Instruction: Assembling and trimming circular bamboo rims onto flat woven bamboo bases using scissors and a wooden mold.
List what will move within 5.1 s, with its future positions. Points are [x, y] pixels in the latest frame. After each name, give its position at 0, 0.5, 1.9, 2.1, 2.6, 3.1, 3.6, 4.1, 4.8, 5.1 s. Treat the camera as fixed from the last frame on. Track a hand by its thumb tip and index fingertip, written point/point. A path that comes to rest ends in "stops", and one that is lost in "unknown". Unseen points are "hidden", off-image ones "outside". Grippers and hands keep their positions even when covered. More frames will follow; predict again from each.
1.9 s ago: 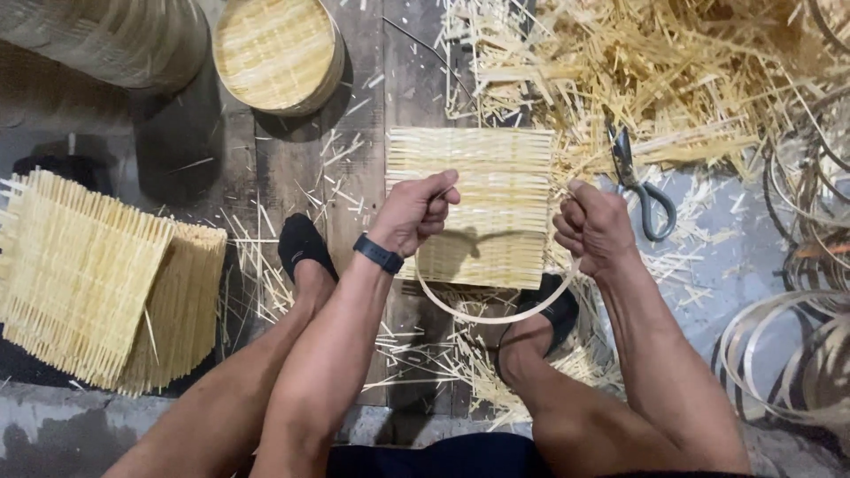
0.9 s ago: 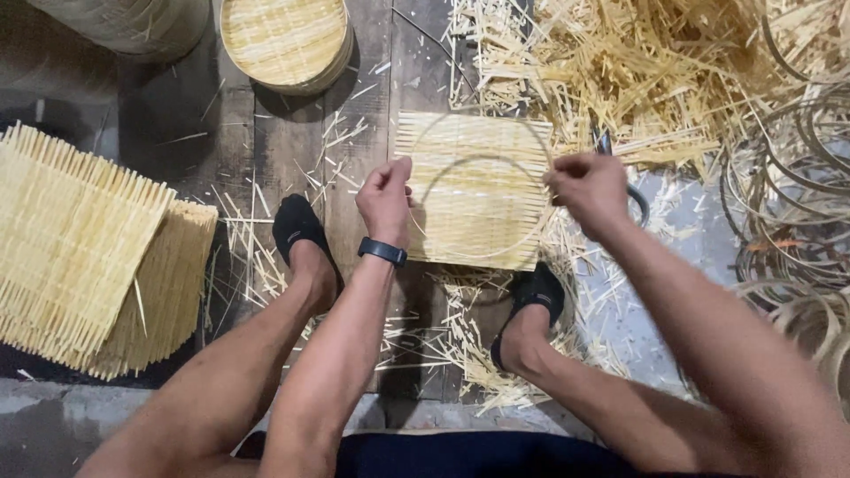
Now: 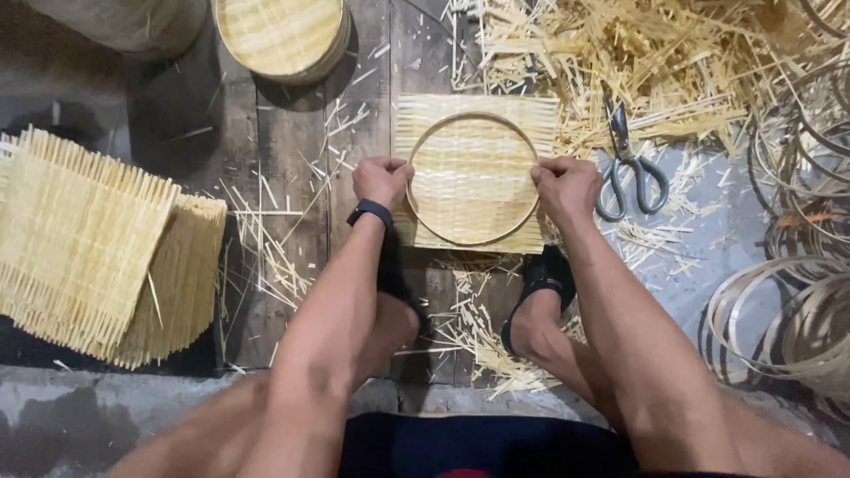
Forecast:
thin bamboo hoop: [473, 179] [472, 182] [483, 172] [478, 195] [475, 204] hidden hidden hidden hidden hidden
woven bamboo mat: [475, 173] [475, 173] [493, 158] [491, 175] [476, 199] [475, 185] [475, 182] [500, 175] [500, 189] [505, 191]
large metal scissors: [626, 162] [626, 162] [626, 162] [626, 162] [626, 162] [626, 162] [675, 171] [694, 151] [626, 164] [646, 146]
round wooden mold: hidden hidden hidden hidden hidden [470, 171] [468, 181] [494, 181] [497, 191] [501, 194]
left hand: [408, 167]/[402, 166] [408, 169]/[402, 168] [481, 120]/[468, 114] [484, 125]/[474, 127] [472, 127]/[456, 148] [461, 202]/[461, 208] [501, 182]/[428, 146] [497, 211]/[517, 155] [534, 216]/[496, 152] [532, 211]/[508, 156]
right hand: [535, 172]/[543, 164] [533, 175]/[540, 169] [436, 240]/[436, 201] [441, 243]/[438, 212] [499, 137]/[503, 164] [665, 207]/[670, 206] [599, 226]/[625, 206] [576, 217]/[577, 238] [558, 224]/[587, 215] [569, 210]/[596, 196]

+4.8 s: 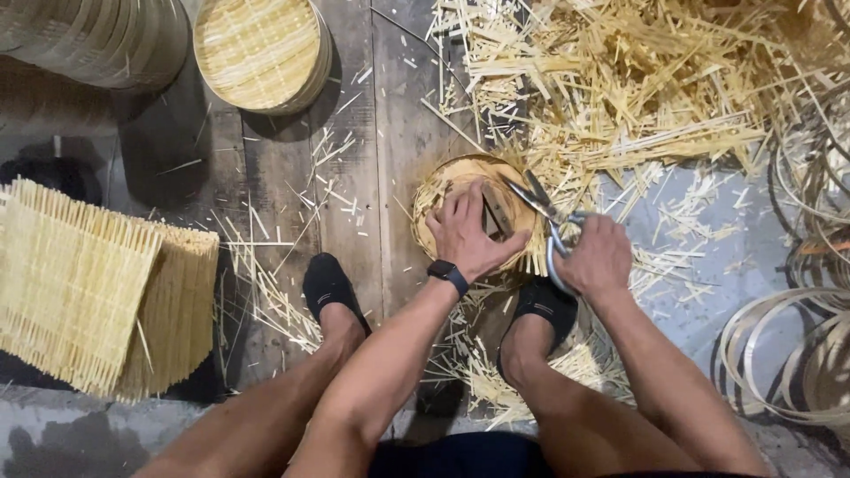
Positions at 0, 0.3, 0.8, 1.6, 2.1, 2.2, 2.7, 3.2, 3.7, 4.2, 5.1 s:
large metal scissors: [552, 220] [562, 206] [551, 200] [546, 197] [545, 198] [561, 195] [545, 198] [545, 195] [548, 194] [532, 192] [618, 249]
round wooden mold: [478, 214] [481, 217] [481, 222] [482, 226] [465, 223] [465, 217] [462, 220] [458, 218] [459, 216] [466, 223] [453, 216]
left hand: [519, 239]/[475, 173] [515, 234]/[488, 177] [498, 270]/[508, 202] [476, 265]/[485, 189] [458, 274]/[497, 197] [502, 241]/[455, 175] [504, 236]/[460, 180] [479, 259]/[482, 197] [491, 246]/[448, 172] [479, 264]/[488, 191] [483, 251]/[467, 185]
right hand: [554, 241]/[588, 230] [565, 226]/[597, 210] [564, 221]/[596, 208] [565, 215]/[596, 204] [571, 212]/[591, 199] [567, 217]/[593, 200] [552, 219]/[583, 211] [564, 211]/[586, 200] [556, 210]/[587, 198] [547, 210]/[581, 181] [610, 265]/[617, 266]

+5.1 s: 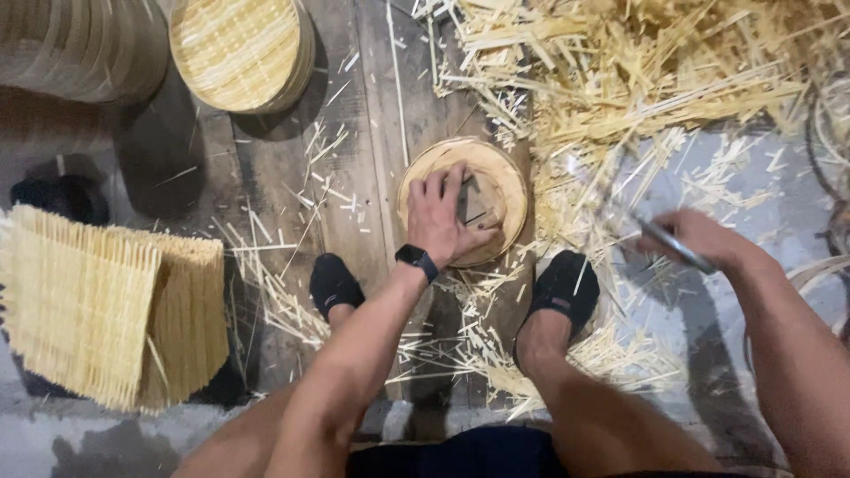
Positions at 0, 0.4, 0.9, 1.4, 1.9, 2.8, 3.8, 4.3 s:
thin bamboo hoop: hidden hidden hidden hidden [488, 224] [483, 217] [448, 207] [421, 136]
woven bamboo mat: hidden hidden hidden hidden [488, 224] [483, 217] [448, 207] [421, 136]
large metal scissors: [644, 226] [699, 119] [629, 155] [641, 162] stops
round wooden mold: [462, 202] [457, 209] [476, 215] [491, 220] [489, 223] [485, 215] [629, 194] [600, 205]
pile of bamboo scraps: [664, 66] [679, 30] [714, 42] stops
left hand: [494, 237]/[474, 169] [488, 235]/[455, 163] [463, 154]/[449, 153] [493, 157]/[485, 151] [432, 213]/[428, 211] [437, 235]/[443, 233] [389, 167]/[392, 165] [420, 194]/[424, 187]
right hand: [635, 244]/[643, 243] [672, 136]/[705, 145] [583, 202]/[607, 175] [552, 201]/[556, 203] [547, 224]/[549, 229] [531, 241]/[562, 218] [658, 208]/[649, 175] [634, 212]/[625, 187]

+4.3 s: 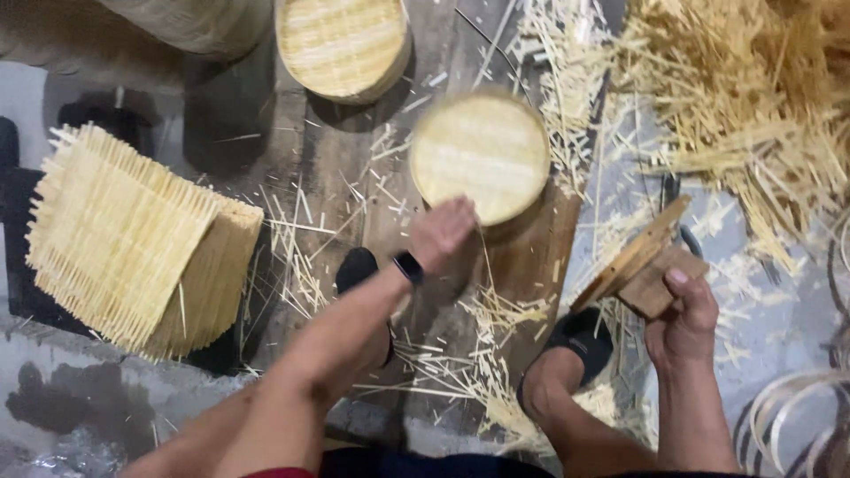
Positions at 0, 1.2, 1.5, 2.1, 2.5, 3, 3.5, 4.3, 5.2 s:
thin bamboo hoop: [479, 158] [347, 37] stops
woven bamboo mat: [479, 158] [347, 37] stops
round wooden mold: [643, 262] [536, 234] [524, 218] [532, 221] hidden hidden hidden hidden hidden
woven bamboo mat: [120, 239] [120, 239] [120, 239] [63, 241] [529, 249] [520, 234] [525, 228] [532, 224] [532, 224]
thin bamboo hoop: hidden hidden hidden hidden hidden hidden hidden [755, 325] [616, 297]
left hand: [461, 212]/[465, 206] [484, 202]/[485, 201] [377, 192]/[356, 134] [44, 223]/[37, 224] [499, 331]/[520, 304] [450, 226]/[440, 220] [456, 226]/[446, 212] [428, 209]/[402, 188] [550, 217]/[568, 228]
right hand: [678, 276]/[668, 250] [605, 227]/[569, 212] [577, 256]/[566, 253] [587, 258]/[579, 254] [623, 252]/[601, 244] [574, 244]/[591, 244] [848, 245]/outside [725, 375]/[726, 370] [670, 233]/[696, 208]

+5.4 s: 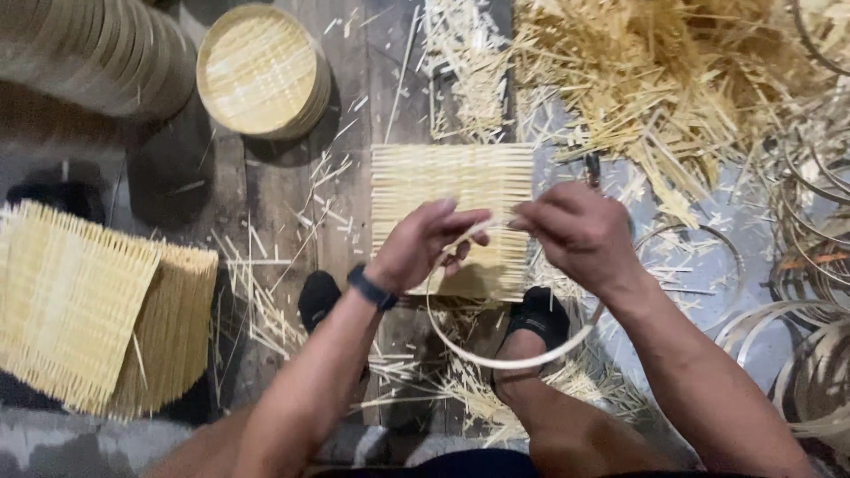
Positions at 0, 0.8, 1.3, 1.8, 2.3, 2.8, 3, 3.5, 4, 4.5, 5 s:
woven bamboo mat: [452, 219] [452, 219] [452, 219] [452, 219] [452, 219] [452, 219] [452, 219] [452, 219] [452, 219] [452, 219] [474, 207]
thin bamboo hoop: [513, 292] [496, 215] [492, 228] [471, 221] [456, 210] [455, 217] [454, 217] [460, 219] [461, 218] [458, 237] [468, 218]
left hand: [451, 185]/[485, 211] [401, 186]/[422, 200] [405, 176]/[414, 202] [378, 186]/[403, 185] [389, 200]/[383, 191] [394, 214]/[388, 207] [395, 215]/[388, 208] [400, 220]/[391, 216] [401, 221]/[394, 215] [418, 206]/[405, 189] [457, 161]/[462, 157]
right hand: [517, 214]/[521, 204] [603, 186]/[569, 195] [596, 196]/[554, 219] [570, 191]/[544, 204] [517, 205]/[525, 197] [517, 215]/[527, 207] [514, 216]/[523, 208] [520, 213]/[526, 203] [525, 209]/[530, 205] [463, 265]/[485, 200] [430, 285]/[432, 234]

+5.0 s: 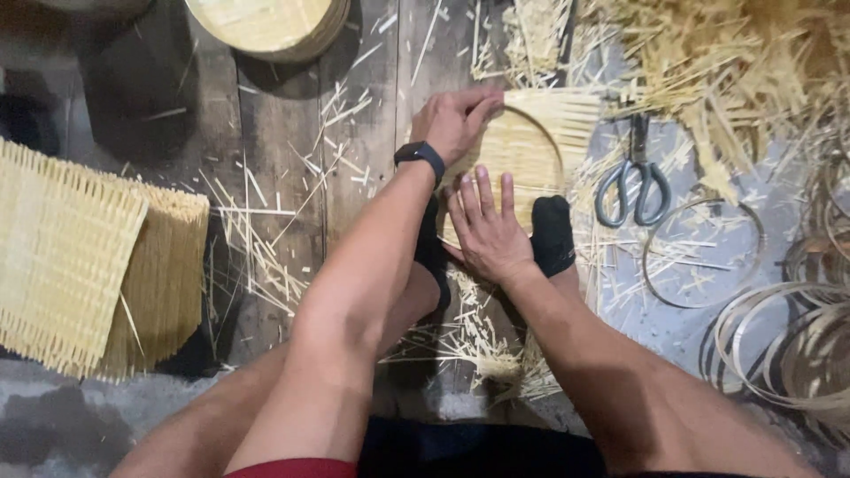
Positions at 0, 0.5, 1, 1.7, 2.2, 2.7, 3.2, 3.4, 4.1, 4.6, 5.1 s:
large metal scissors: [635, 173] [635, 173] [635, 173] [635, 173] [631, 174] [648, 197] [595, 202] [574, 179] [581, 179] [568, 175] [570, 170]
round wooden mold: hidden hidden hidden [477, 120] [478, 155] [492, 176] [491, 177] [498, 180] [495, 196] [490, 188] [496, 190]
woven bamboo mat: [507, 159] [507, 157] [483, 181] [475, 137] [479, 158] [490, 176] [491, 177] [496, 180] [492, 196] [487, 189] [494, 189]
thin bamboo hoop: [498, 173] [496, 170] [483, 181] hidden hidden hidden hidden hidden hidden hidden hidden
left hand: [495, 102]/[498, 98] [494, 96]/[491, 91] [490, 94]/[483, 105] [465, 176]/[493, 163] [515, 151]/[426, 125] [510, 205]/[485, 123] [518, 207]/[497, 128] [513, 213]/[505, 134] [490, 227]/[525, 166] [499, 215]/[481, 150] [487, 222]/[516, 158]
right hand: [448, 245]/[455, 188] [467, 226]/[455, 191] [523, 113]/[517, 113] [728, 194]/[733, 196] [609, 206]/[633, 181] [583, 235]/[588, 245] [577, 222]/[606, 223] [572, 200]/[603, 190] [576, 192]/[612, 180] [577, 186]/[602, 168] [590, 185]/[607, 177]

